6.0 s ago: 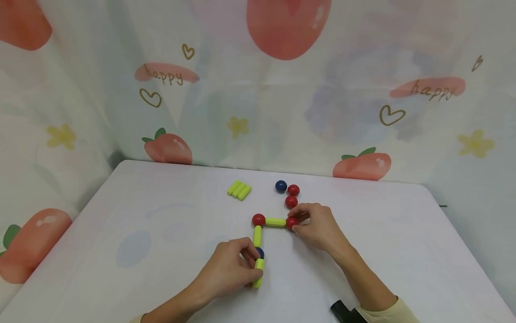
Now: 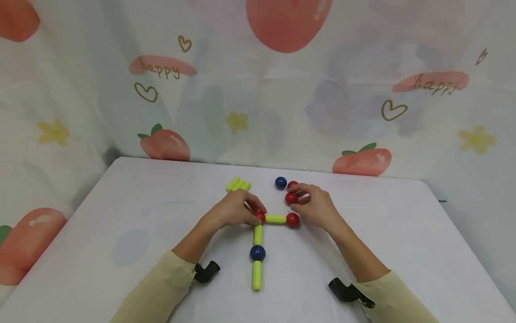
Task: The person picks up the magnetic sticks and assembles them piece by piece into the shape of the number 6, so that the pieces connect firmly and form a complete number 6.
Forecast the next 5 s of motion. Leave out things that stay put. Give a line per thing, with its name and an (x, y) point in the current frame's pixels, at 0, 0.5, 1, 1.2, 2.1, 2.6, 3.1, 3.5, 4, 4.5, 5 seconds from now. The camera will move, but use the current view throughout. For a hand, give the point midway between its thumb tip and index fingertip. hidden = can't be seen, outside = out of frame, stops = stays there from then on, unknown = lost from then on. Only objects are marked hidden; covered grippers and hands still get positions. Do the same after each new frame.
red magnetic ball: (291, 198) (292, 200) (299, 203) (302, 207) (278, 256) (265, 287) (260, 303) (258, 305) (257, 300) stops
right hand: (299, 198) (300, 199) (307, 201) (309, 204) (285, 257) (272, 286) (265, 303) (263, 306) (263, 302) (263, 300) (275, 264)

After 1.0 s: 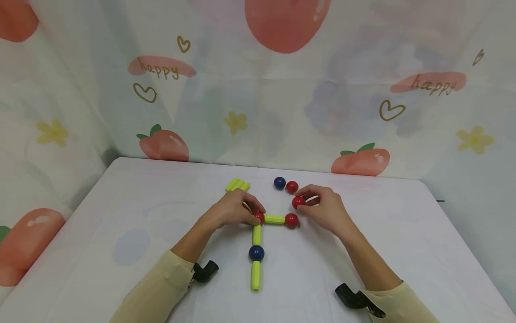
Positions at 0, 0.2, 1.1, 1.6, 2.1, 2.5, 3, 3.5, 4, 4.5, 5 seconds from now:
red magnetic ball: (298, 203) (300, 207) (277, 256) (264, 287) (259, 303) (257, 305) (256, 299) stops
right hand: (306, 201) (307, 204) (284, 257) (271, 286) (264, 303) (262, 305) (262, 301) (262, 300) (274, 264) (294, 218) (299, 217)

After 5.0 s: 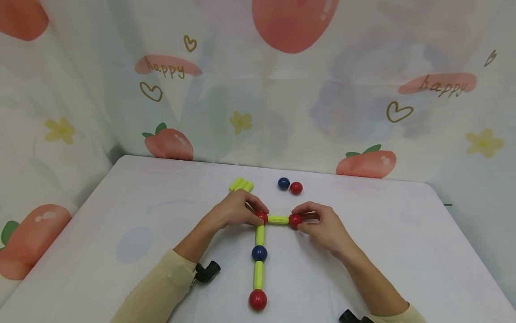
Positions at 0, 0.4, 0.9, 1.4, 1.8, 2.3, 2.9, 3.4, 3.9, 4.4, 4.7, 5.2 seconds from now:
yellow-green magnetic stick: (248, 188) (248, 188) (248, 188) (249, 187) (249, 189) (250, 188) (253, 191) (256, 198) (263, 213) (273, 229) (279, 238) (282, 253)
left hand: (275, 217) (274, 215) (262, 197) (259, 188) (258, 190) (259, 190) (263, 193) (266, 199) (274, 215) (284, 229) (290, 239) (293, 251)

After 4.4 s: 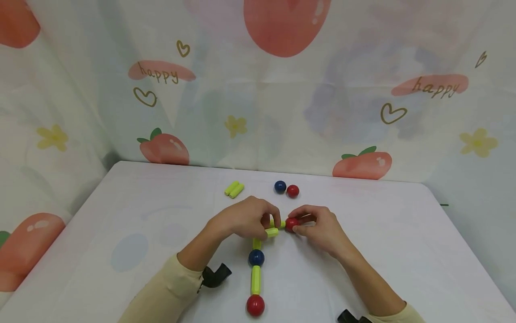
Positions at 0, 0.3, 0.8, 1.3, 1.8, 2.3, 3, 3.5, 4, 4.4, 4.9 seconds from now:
yellow-green magnetic stick: (269, 233) (275, 242) (279, 257) stops
left hand: (281, 233) (287, 243) (290, 255) (290, 258) (290, 259) (289, 258) (283, 226) (249, 189) stops

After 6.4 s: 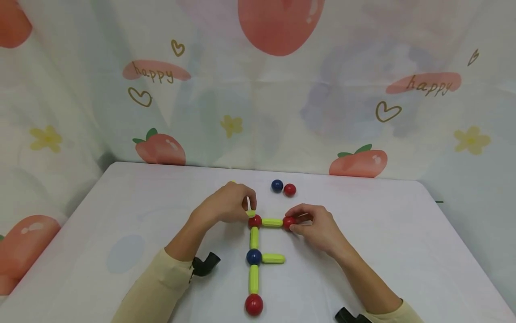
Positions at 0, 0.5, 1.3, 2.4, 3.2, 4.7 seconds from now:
yellow-green magnetic stick: (249, 214) (266, 238) (279, 281) (278, 305) stops
left hand: (261, 215) (278, 238) (293, 281) (292, 303) (288, 304) (288, 302)

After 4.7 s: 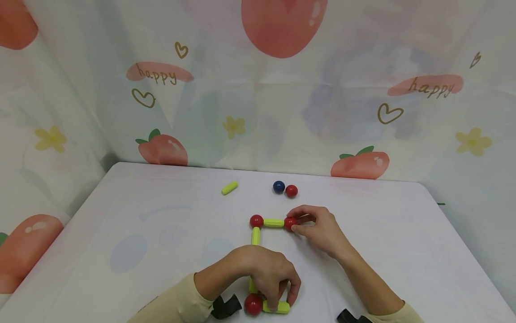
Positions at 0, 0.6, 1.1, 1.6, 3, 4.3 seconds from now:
red magnetic ball: (291, 191) (291, 191) (291, 191) (291, 191) (296, 193) (300, 252)
left hand: (289, 303) (290, 251) (272, 221) stops
right hand: (298, 221) (299, 221) (298, 221) (303, 216) (303, 191) (301, 251)

